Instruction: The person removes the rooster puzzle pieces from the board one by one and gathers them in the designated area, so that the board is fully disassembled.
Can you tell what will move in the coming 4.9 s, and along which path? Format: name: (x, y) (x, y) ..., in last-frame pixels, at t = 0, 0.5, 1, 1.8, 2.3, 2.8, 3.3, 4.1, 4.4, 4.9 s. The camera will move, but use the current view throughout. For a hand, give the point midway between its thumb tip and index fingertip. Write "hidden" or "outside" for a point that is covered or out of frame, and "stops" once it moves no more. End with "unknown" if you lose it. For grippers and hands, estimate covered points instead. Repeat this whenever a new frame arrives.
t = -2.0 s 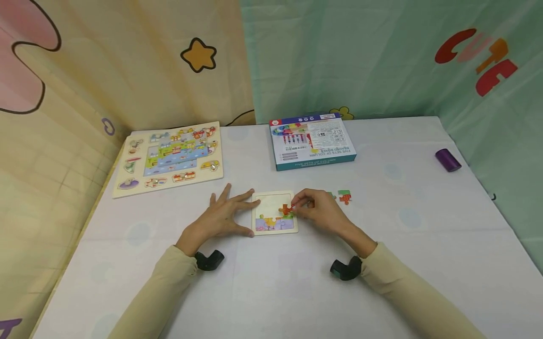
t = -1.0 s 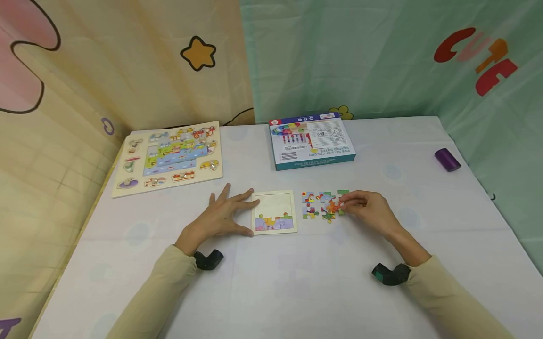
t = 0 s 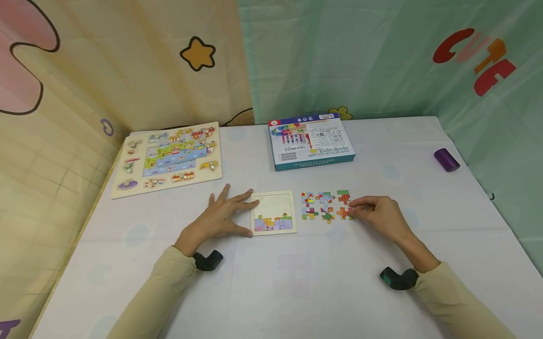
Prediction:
pink and lavender corner puzzle piece: (259, 224) (259, 224) (259, 224) (259, 224) (259, 224) (259, 224) (259, 224) (260, 225) (261, 224) (290, 229)
right hand: (352, 211) (351, 212) (347, 208) (267, 219) (263, 224) (262, 225) (262, 224) (261, 223) (263, 222) (292, 227)

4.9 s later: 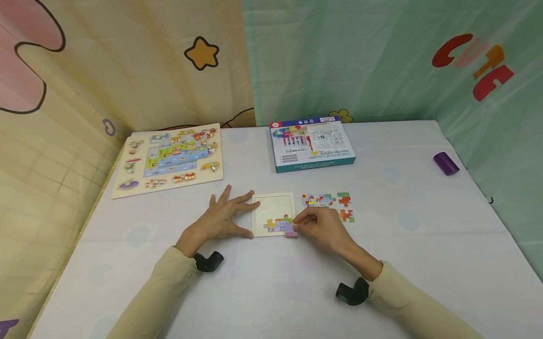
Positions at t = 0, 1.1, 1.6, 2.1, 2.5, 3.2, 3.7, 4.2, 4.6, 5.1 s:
pink and lavender corner puzzle piece: (291, 230) (311, 235) stops
yellow and lavender puzzle piece: (273, 226) (273, 226) (273, 226) (273, 226) (273, 226) (273, 226) (273, 225) (274, 225) (290, 226) (322, 231)
right hand: (293, 228) (313, 233) (312, 233) (299, 227) (279, 224) (278, 226) (277, 226) (278, 223) (295, 227) (330, 230)

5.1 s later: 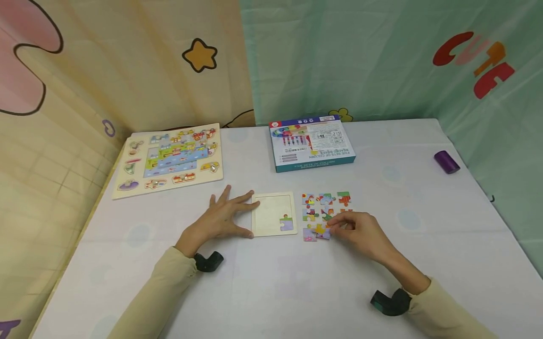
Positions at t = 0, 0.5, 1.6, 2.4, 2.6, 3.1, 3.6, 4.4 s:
green and lavender corner puzzle piece: (287, 224) (287, 224) (287, 224) (286, 224) (287, 223) (287, 223) (310, 224) (351, 234)
right hand: (330, 230) (334, 234) (289, 221) (287, 220) (287, 220) (287, 220) (312, 220) (351, 227)

